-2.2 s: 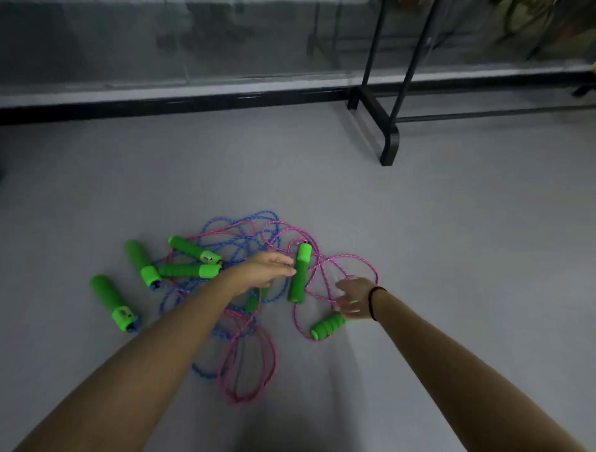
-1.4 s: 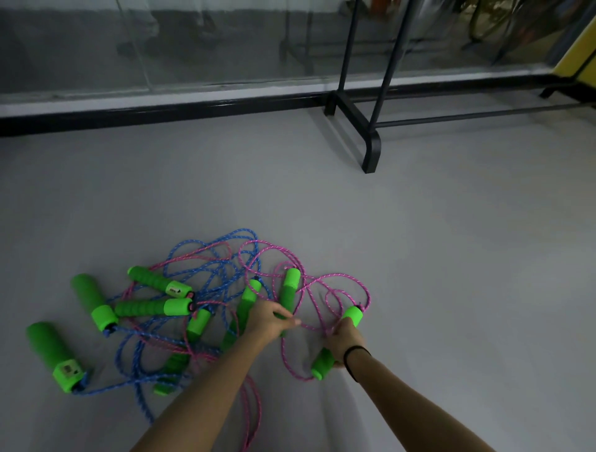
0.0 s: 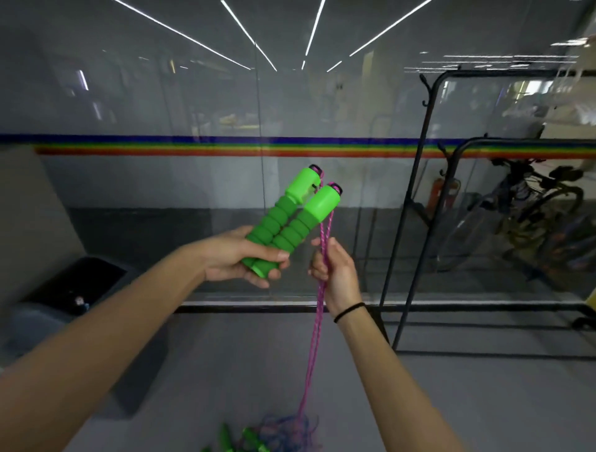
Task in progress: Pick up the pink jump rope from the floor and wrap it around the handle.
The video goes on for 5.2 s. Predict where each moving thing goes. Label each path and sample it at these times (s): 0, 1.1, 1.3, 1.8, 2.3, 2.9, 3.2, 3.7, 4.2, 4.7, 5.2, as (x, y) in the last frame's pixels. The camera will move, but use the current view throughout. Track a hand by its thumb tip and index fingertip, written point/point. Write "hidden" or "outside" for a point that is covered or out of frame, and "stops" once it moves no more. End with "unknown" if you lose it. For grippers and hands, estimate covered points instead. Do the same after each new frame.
pink jump rope with green handles: (293, 222) (247, 175) (263, 211) (270, 182) (262, 224) (237, 196) (253, 252) (243, 198) (267, 279) (248, 209) (253, 299)
left hand: (291, 264)/(296, 252) (248, 214)/(245, 208) (240, 235)/(238, 224) (256, 236)/(264, 220) (231, 235)/(243, 225) (248, 229)/(247, 229) (227, 270)/(228, 260) (250, 244)/(250, 231) (246, 282)/(250, 273) (256, 248)/(258, 242) (233, 311)/(229, 297)
right hand: (328, 238)/(312, 246) (281, 215)/(279, 235) (279, 233)/(288, 233) (276, 196)/(278, 209) (265, 244)/(277, 251) (270, 236)/(275, 257) (265, 258)/(276, 258) (273, 229)/(280, 255) (260, 265)/(272, 258) (277, 238)/(285, 258) (262, 285)/(271, 275)

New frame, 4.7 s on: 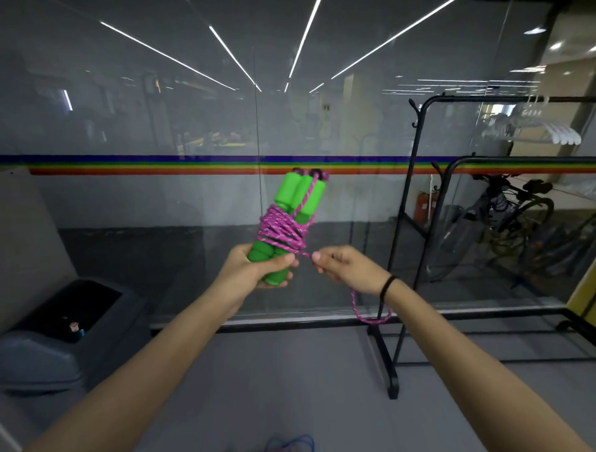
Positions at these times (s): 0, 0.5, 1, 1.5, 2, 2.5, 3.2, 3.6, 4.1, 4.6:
pink jump rope with green handles: (285, 227) (291, 314) (287, 236) (289, 238) (293, 244) (297, 265) (300, 265) (294, 261) (286, 271) (300, 273)
left hand: (296, 264)/(295, 259) (268, 328)/(264, 314) (302, 269)/(308, 266) (308, 262)/(313, 263) (316, 271)/(318, 271) (318, 294)/(321, 294) (319, 299)/(319, 299) (311, 296)/(310, 296) (299, 308)/(297, 309) (319, 303)/(318, 303)
right hand: (310, 255)/(320, 273) (303, 300)/(308, 290) (300, 249)/(297, 260) (315, 241)/(322, 229) (322, 249)/(319, 233) (319, 270)/(312, 267) (315, 269)/(319, 263) (310, 266)/(314, 260) (299, 278)/(296, 267) (313, 261)/(320, 258)

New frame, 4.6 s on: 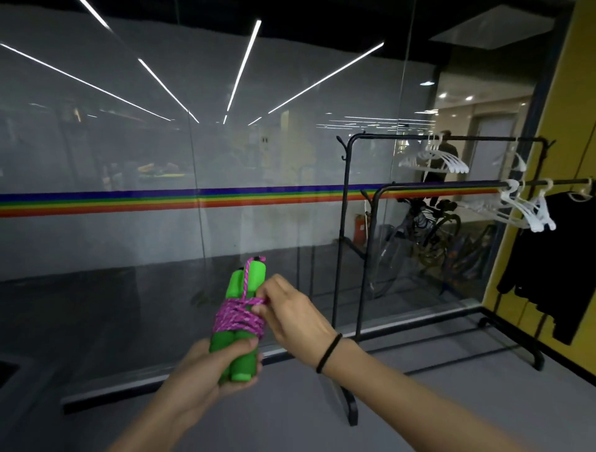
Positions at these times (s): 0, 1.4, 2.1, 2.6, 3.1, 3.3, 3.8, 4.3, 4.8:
pink jump rope with green handles: (239, 318) (240, 322) (227, 342) (230, 335) (241, 336) (225, 344) (271, 336) (337, 268) (349, 234)
left hand: (262, 348)/(261, 347) (248, 345)/(255, 351) (236, 397)/(252, 371) (263, 345)/(235, 328) (259, 361)/(255, 347) (245, 366)/(246, 357) (270, 316)/(267, 303) (330, 250)/(330, 246) (347, 218)/(349, 217)
right hand: (252, 304)/(260, 299) (264, 306)/(256, 306) (232, 318)/(237, 318) (235, 302)/(246, 305) (269, 300)/(276, 300) (257, 298)/(260, 301) (269, 296)/(275, 296) (333, 244)/(337, 242) (355, 215)/(355, 215)

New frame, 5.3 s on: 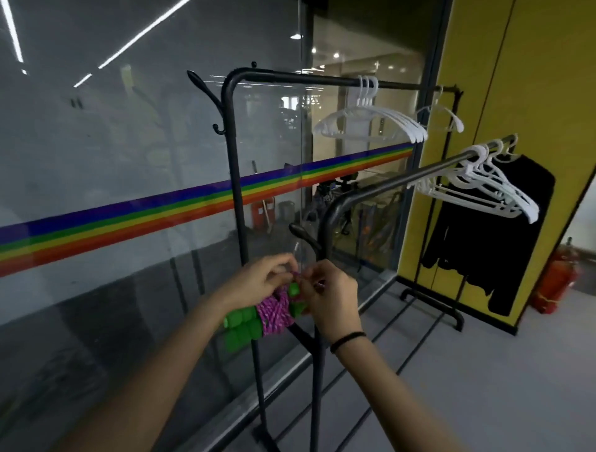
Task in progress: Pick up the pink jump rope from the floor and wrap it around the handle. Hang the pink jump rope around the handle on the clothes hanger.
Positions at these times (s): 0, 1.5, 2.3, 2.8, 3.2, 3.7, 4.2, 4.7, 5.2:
pink jump rope with green handles: (271, 315) (303, 324) stops
left hand: (294, 276)/(298, 278) (291, 345)/(292, 345) unknown
right hand: (302, 281)/(304, 279) (317, 360)/(311, 364) unknown

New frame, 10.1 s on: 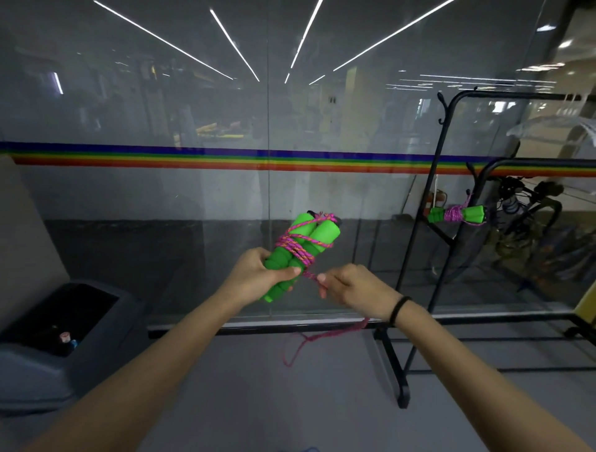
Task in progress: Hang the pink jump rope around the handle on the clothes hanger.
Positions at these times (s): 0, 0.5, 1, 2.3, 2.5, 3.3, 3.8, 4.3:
pink and orange jump rope with green handles: (296, 250) (329, 318) (293, 238) (283, 255) (305, 296) (302, 242) (296, 245) (281, 245)
left hand: (300, 272)/(292, 270) (315, 325)/(315, 305) (302, 252)/(301, 255) (287, 272)/(268, 270) (293, 308)/(289, 283) (310, 258)/(313, 265) (317, 270)/(312, 269) (301, 269)/(297, 271)
right hand: (314, 276)/(320, 298) (317, 269)/(321, 269) (326, 270)/(329, 291) (321, 294)/(327, 307) (319, 297)/(317, 291) (325, 256)/(322, 259) (341, 236)/(334, 236) (379, 216)/(370, 236)

